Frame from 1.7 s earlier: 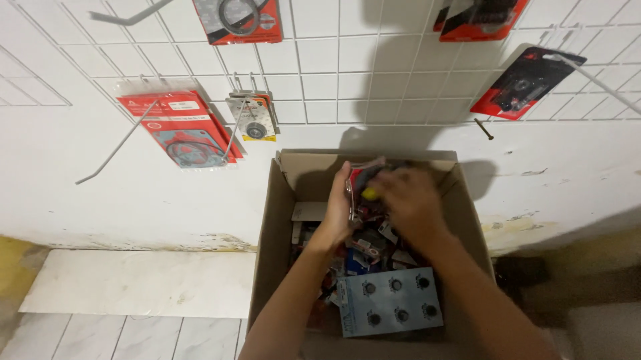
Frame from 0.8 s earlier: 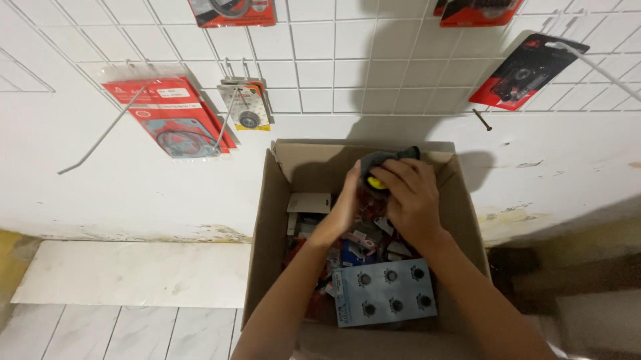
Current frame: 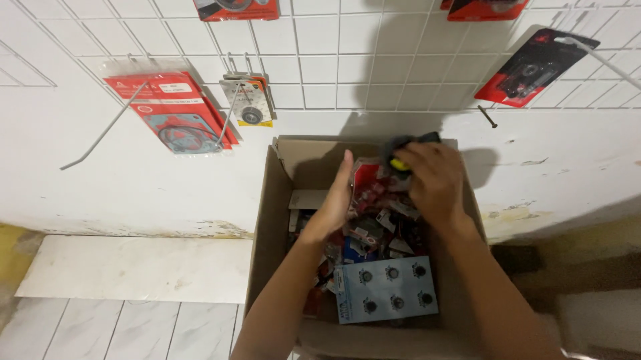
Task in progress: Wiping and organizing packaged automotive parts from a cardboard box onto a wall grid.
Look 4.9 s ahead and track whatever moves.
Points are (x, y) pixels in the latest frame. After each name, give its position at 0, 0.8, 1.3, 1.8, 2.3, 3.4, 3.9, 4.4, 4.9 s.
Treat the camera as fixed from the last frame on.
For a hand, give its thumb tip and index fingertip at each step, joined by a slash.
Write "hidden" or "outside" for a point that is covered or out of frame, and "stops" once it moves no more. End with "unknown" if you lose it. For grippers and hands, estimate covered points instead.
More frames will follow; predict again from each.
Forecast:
clear and red packet of small metal parts: (373, 186) (371, 197) (357, 181) (351, 172) (338, 167) (344, 171) (341, 163) (333, 161) (343, 161)
dark gray and yellow wiping cloth: (405, 155) (383, 165) (383, 162) (403, 165) (374, 171) (372, 170) (359, 187) (355, 187) (354, 181)
left hand: (355, 144)/(354, 152) (362, 141)/(364, 146) (350, 146)/(358, 162) (339, 146)/(342, 154) (331, 148)/(334, 156) (336, 142)/(342, 152) (321, 140)/(327, 147) (305, 143)/(324, 148) (320, 144)/(351, 135)
right hand: (418, 154)/(395, 147) (400, 174)/(372, 162) (398, 177)/(382, 155) (405, 165)/(410, 143) (391, 186)/(373, 163) (392, 173)/(368, 157) (377, 190)/(358, 179) (373, 187)/(352, 177) (377, 186)/(357, 170)

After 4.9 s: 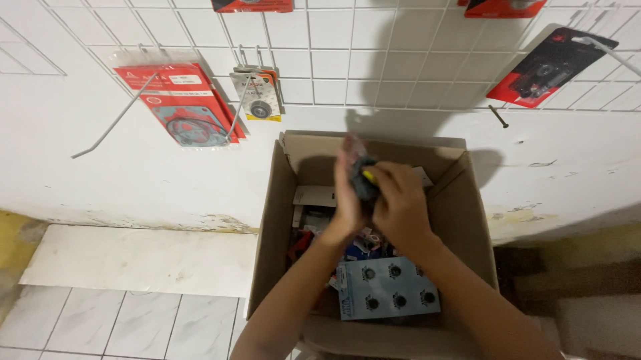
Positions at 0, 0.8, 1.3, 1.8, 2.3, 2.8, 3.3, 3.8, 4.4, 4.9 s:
clear and red packet of small metal parts: (354, 158) (349, 165) (372, 183) (371, 187) (368, 201) (376, 182) (372, 190) (367, 195) (368, 200) (366, 192)
dark gray and yellow wiping cloth: (365, 179) (361, 190) (402, 156) (398, 163) (385, 173) (410, 155) (402, 165) (390, 175) (392, 173) (395, 168)
left hand: (331, 141)/(362, 132) (329, 139)/(344, 133) (358, 138)/(392, 149) (359, 147)/(389, 163) (363, 152)/(391, 170) (358, 133)/(396, 153) (358, 148)/(391, 168) (353, 151)/(383, 167) (360, 157)/(383, 171) (349, 146)/(367, 161)
right hand: (387, 185)/(368, 168) (382, 193)/(360, 190) (405, 166)/(388, 166) (403, 174)/(383, 171) (389, 182)/(365, 182) (425, 159)/(396, 150) (409, 171)/(382, 167) (398, 178)/(376, 167) (387, 189)/(367, 187) (399, 183)/(382, 175)

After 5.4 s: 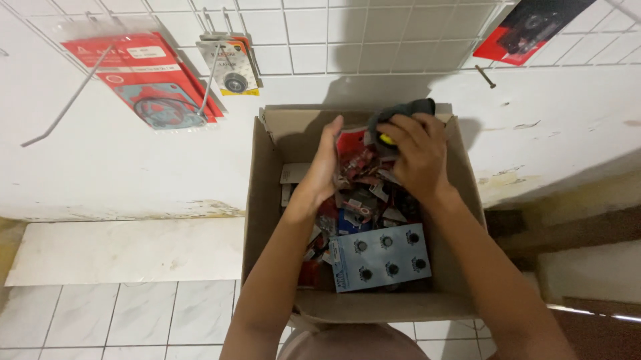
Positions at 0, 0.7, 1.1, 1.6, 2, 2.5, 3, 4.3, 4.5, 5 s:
clear and red packet of small metal parts: (359, 156) (361, 157) (356, 167) (351, 156) (354, 154) (336, 129) (326, 122) (369, 128) (362, 141) (365, 138)
dark gray and yellow wiping cloth: (396, 123) (395, 123) (380, 129) (387, 120) (395, 114) (382, 134) (346, 168) (348, 156) (387, 117) (367, 144)
left hand: (336, 109)/(367, 130) (343, 121)/(352, 114) (348, 120)/(351, 117) (327, 104)/(350, 116) (335, 112)/(355, 125) (300, 100)/(337, 107) (264, 102)/(322, 92) (346, 111)/(358, 120) (353, 110)/(367, 118) (358, 120)/(369, 121)
right hand: (406, 133)/(379, 123) (408, 134)/(376, 124) (387, 148)/(358, 141) (381, 137)/(365, 137) (382, 134)/(370, 135) (386, 145)/(361, 143) (364, 167)/(341, 165) (343, 165)/(351, 134) (378, 131)/(383, 103) (364, 151)/(372, 130)

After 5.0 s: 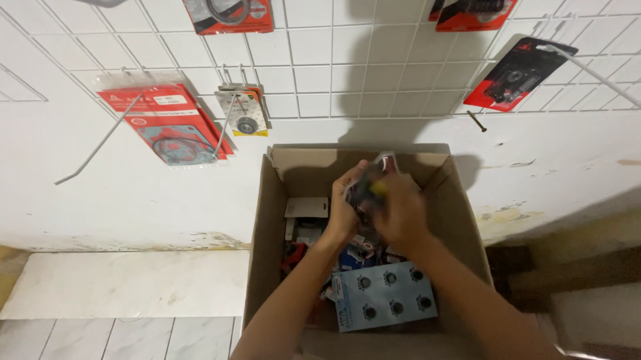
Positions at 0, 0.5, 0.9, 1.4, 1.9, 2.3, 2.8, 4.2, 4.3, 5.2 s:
clear and red packet of small metal parts: (369, 183) (363, 180) (346, 179) (333, 180) (360, 181) (372, 181) (369, 180) (361, 192) (359, 190) (371, 185)
dark gray and yellow wiping cloth: (371, 190) (346, 209) (350, 201) (378, 179) (348, 207) (352, 203) (354, 200) (389, 168) (368, 187) (350, 210)
left hand: (361, 167)/(371, 167) (347, 158)/(363, 165) (332, 154)/(341, 153) (324, 148)/(337, 149) (343, 158)/(353, 161) (364, 165)/(375, 168) (357, 163)/(364, 167) (357, 164)/(366, 166) (356, 165)/(368, 168) (369, 167)/(378, 169)
right hand: (368, 196)/(375, 177) (346, 233)/(344, 198) (353, 213)/(356, 193) (372, 187)/(381, 166) (345, 225)/(350, 200) (342, 222)/(351, 197) (348, 216)/(358, 193) (378, 181)/(388, 159) (362, 202)/(373, 178) (350, 230)/(349, 198)

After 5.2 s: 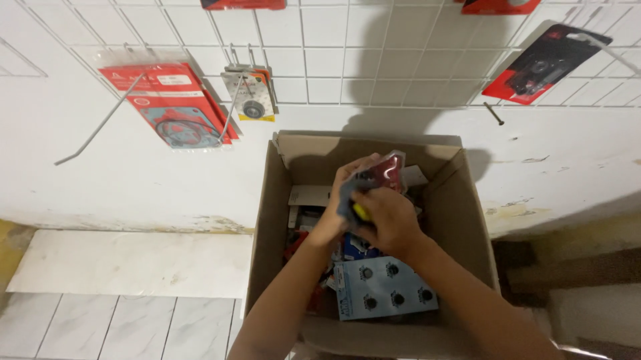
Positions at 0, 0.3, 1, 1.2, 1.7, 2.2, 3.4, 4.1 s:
clear and red packet of small metal parts: (377, 177) (362, 188) (370, 187) (379, 182) (364, 191) (366, 187) (367, 189) (372, 187)
dark gray and yellow wiping cloth: (354, 202) (385, 177) (399, 163) (353, 209) (381, 177) (397, 164) (384, 180) (399, 162)
right hand: (353, 222)/(353, 190) (375, 187)/(389, 168) (388, 166)/(400, 144) (351, 236)/(348, 196) (376, 188)/(385, 166) (386, 172)/(399, 153) (369, 189)/(385, 169) (389, 171)/(404, 155)

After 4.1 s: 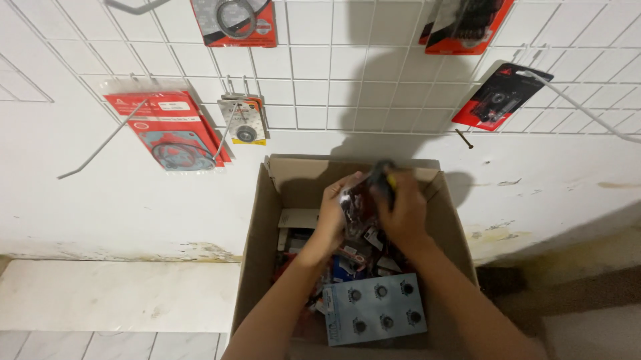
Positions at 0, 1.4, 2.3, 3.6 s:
dark gray and yellow wiping cloth: (383, 182) (377, 185) (380, 179) (375, 197)
right hand: (374, 190)/(388, 176) (373, 189)/(379, 172) (377, 185)/(386, 173) (370, 201)/(377, 194)

